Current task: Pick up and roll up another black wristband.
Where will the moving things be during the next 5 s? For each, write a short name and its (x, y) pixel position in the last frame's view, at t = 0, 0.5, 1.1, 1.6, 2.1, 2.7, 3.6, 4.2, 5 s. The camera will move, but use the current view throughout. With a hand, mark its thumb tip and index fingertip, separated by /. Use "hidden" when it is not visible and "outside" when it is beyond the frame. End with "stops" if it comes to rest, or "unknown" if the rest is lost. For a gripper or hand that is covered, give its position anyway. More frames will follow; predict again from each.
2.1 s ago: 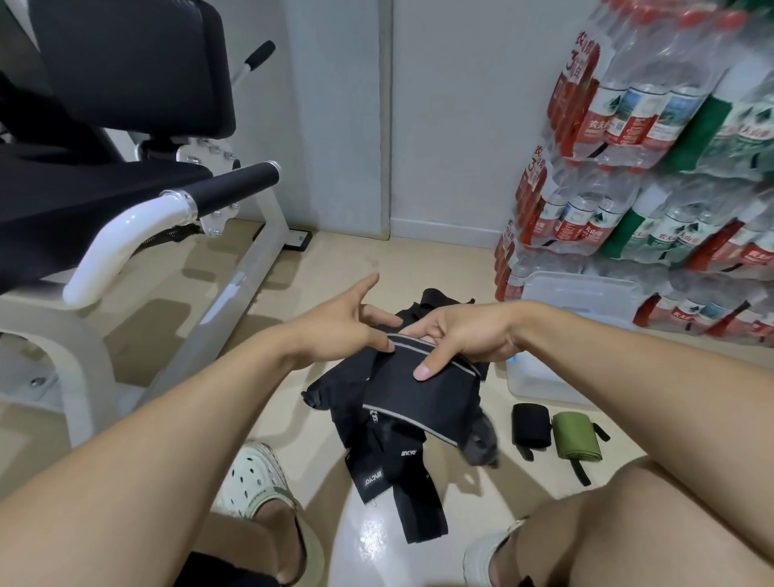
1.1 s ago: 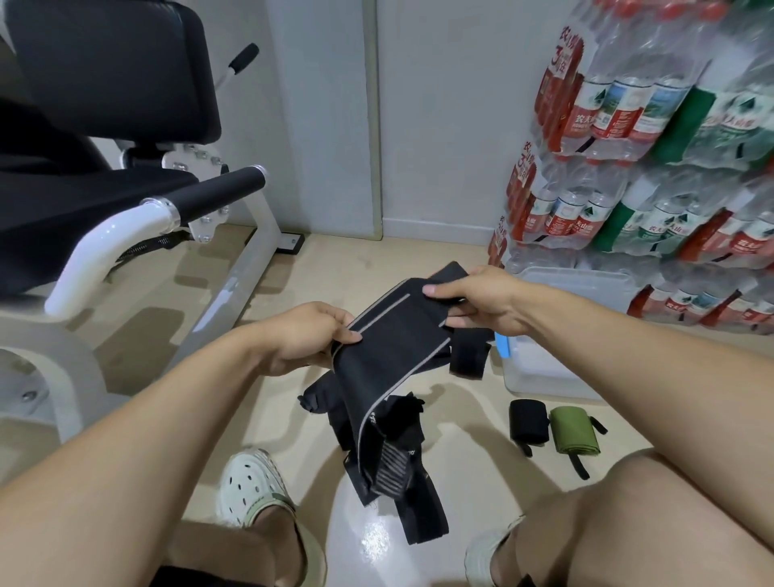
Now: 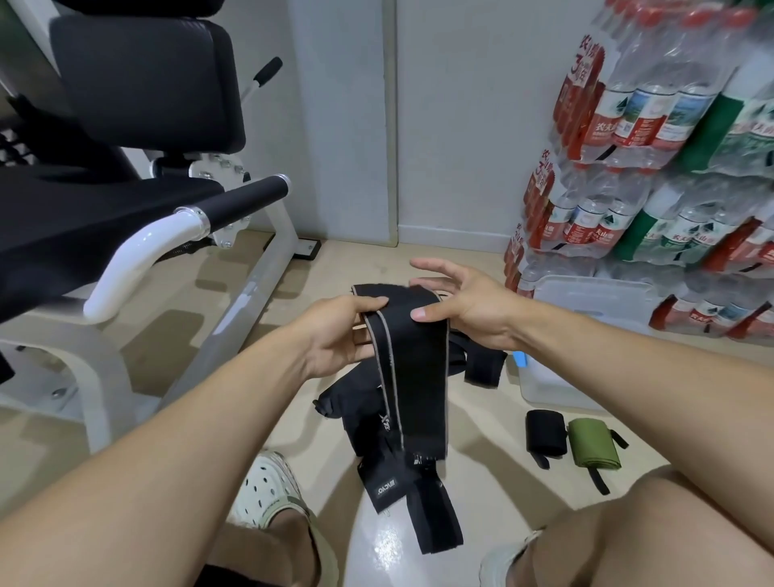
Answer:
black wristband with gray trim: (414, 345) (402, 338) (416, 323) (404, 346) (405, 337) (390, 349) (402, 347) (412, 341) (411, 335)
left hand: (388, 305)/(395, 305) (362, 282)/(376, 277) (414, 328)/(404, 339) (410, 312)/(402, 318) (382, 279)/(393, 283) (361, 262)/(338, 266) (376, 299)/(353, 256) (380, 292)/(362, 257) (374, 288)/(341, 257)
right hand: (415, 320)/(407, 266) (415, 302)/(418, 282) (432, 256)/(429, 252) (417, 268)/(422, 266) (422, 269)/(421, 266) (407, 284)/(407, 288) (412, 283)/(405, 284) (411, 281)/(408, 282) (403, 281)/(402, 279)

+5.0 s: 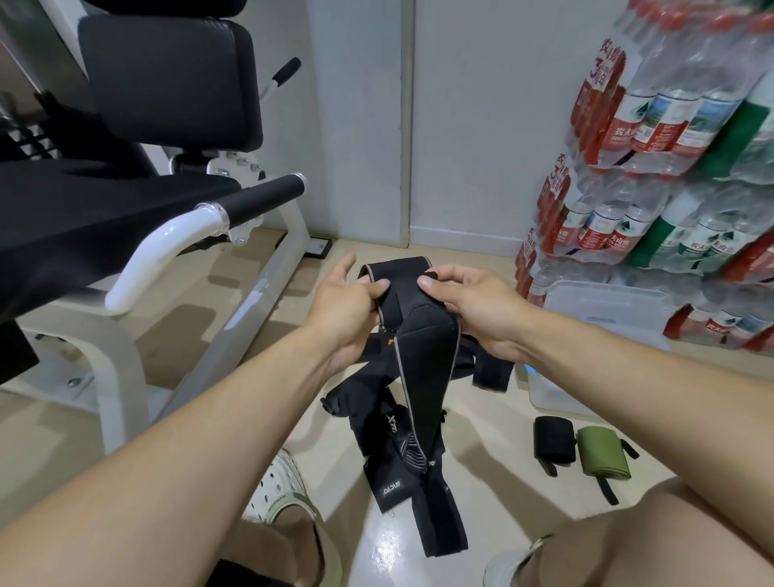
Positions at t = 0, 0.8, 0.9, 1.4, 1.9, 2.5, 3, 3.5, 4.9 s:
black wristband with gray trim: (422, 336) (414, 339) (416, 339) (398, 348) (388, 348) (402, 345) (385, 344) (407, 347) (399, 333)
left hand: (386, 288)/(354, 256) (408, 302)/(342, 257) (410, 299)/(340, 257) (389, 264)/(311, 251) (410, 270)/(319, 219) (392, 275)/(333, 242) (402, 292)/(365, 246) (432, 322)/(415, 290) (403, 280)/(399, 283)
right hand: (416, 282)/(415, 280) (417, 287)/(416, 296) (415, 288)/(416, 300) (413, 356)/(421, 364) (433, 260)/(410, 303) (419, 297)/(416, 296) (423, 292)/(419, 291) (424, 285)/(420, 297) (406, 320)/(402, 275)

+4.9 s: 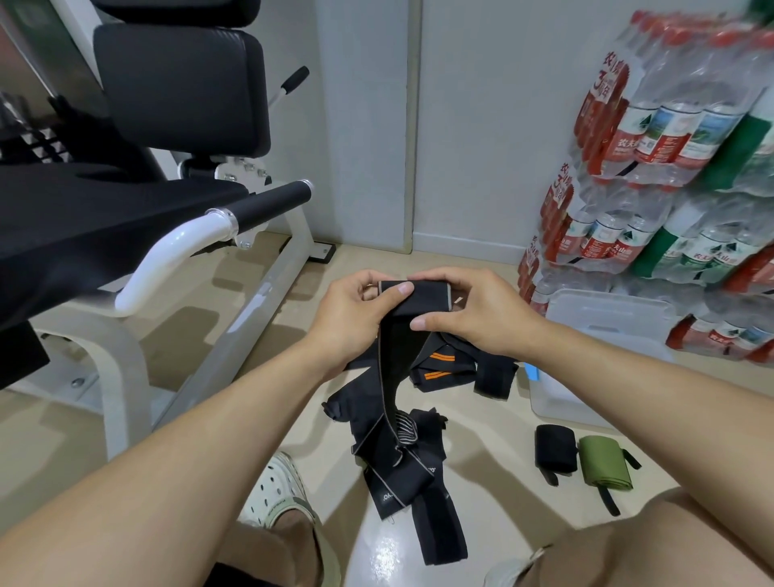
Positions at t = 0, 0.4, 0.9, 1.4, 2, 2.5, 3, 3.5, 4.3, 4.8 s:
left hand: (407, 287)/(403, 290) (420, 280)/(414, 300) (421, 285)/(417, 306) (418, 306)/(414, 289) (415, 283)/(419, 295) (407, 280)/(422, 295) (407, 291)/(413, 288) (403, 273)/(410, 290) (404, 264)/(402, 285) (418, 297)/(411, 282)
right hand: (409, 326)/(407, 281) (412, 321)/(414, 292) (416, 310)/(413, 292) (421, 318)/(417, 282) (421, 306)/(431, 289) (421, 297)/(429, 286) (419, 303)/(422, 272) (413, 314)/(422, 264) (410, 299)/(416, 262) (432, 313)/(432, 292)

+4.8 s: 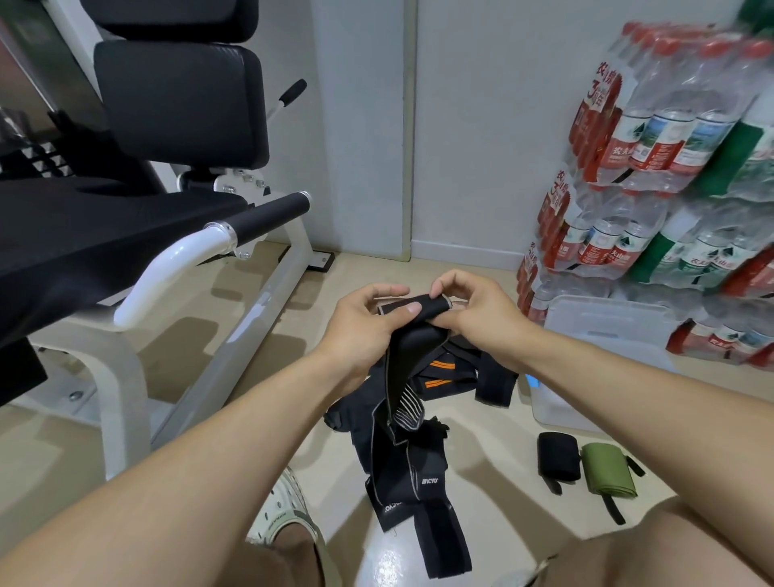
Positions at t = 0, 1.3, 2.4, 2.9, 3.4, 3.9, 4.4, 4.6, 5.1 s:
black wristband with gray trim: (410, 345) (401, 345) (395, 350) (397, 347) (403, 348) stops
left hand: (418, 306)/(410, 292) (410, 308)/(401, 280) (404, 318)/(396, 285) (394, 313)/(391, 273) (391, 314)/(390, 270) (401, 312)/(386, 275) (397, 299)/(394, 287) (399, 316)/(393, 284) (405, 329)/(404, 289)
right hand: (431, 322)/(431, 301) (422, 312)/(415, 280) (417, 313)/(412, 291) (401, 298)/(411, 288) (409, 299)/(399, 285) (416, 307)/(419, 284) (420, 316)/(420, 292) (410, 323)/(413, 290) (410, 327)/(413, 290)

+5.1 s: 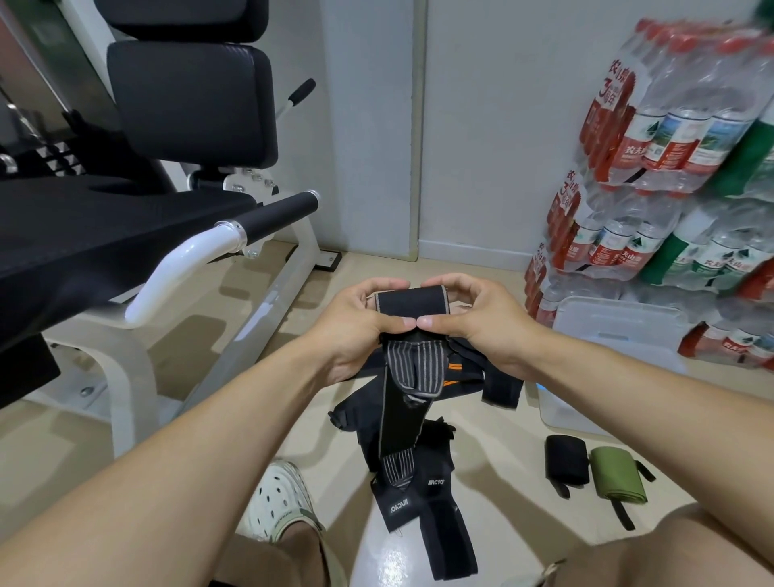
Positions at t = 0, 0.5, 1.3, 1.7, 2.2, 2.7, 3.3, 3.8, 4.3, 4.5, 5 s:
left hand: (413, 330)/(412, 289) (404, 278)/(422, 296) (410, 321)/(406, 294) (412, 293)/(411, 289) (410, 300)/(410, 289) (417, 323)/(412, 293) (415, 322)/(400, 274) (415, 284)/(388, 278) (411, 290)/(408, 287) (407, 285)/(408, 303) (407, 297)/(401, 301)
right hand: (419, 327)/(421, 290) (423, 317)/(429, 281) (417, 311)/(414, 299) (417, 316)/(419, 285) (421, 319)/(419, 283) (424, 299)/(419, 292) (419, 309)/(418, 276) (414, 315)/(416, 269) (405, 321)/(415, 282) (403, 334)/(414, 300) (408, 315)/(409, 294)

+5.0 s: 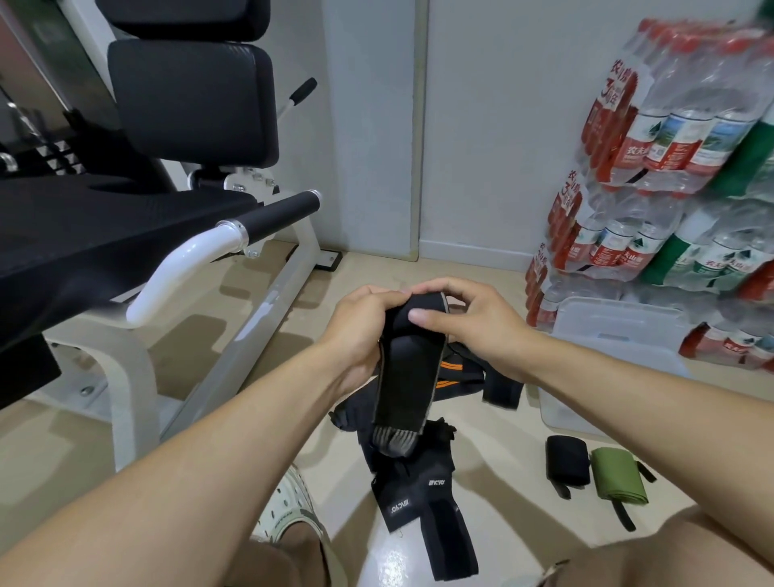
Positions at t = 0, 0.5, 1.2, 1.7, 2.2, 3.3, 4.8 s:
left hand: (409, 298)/(403, 301) (419, 309)/(402, 276) (420, 292)/(421, 293) (412, 293)/(417, 295) (421, 319)/(418, 289) (421, 295)/(375, 271) (420, 309)/(412, 295)
right hand: (411, 316)/(411, 294) (425, 308)/(416, 284) (427, 332)/(434, 292) (422, 335)/(422, 292) (426, 303)/(415, 295) (405, 317)/(410, 299) (431, 289)/(413, 302)

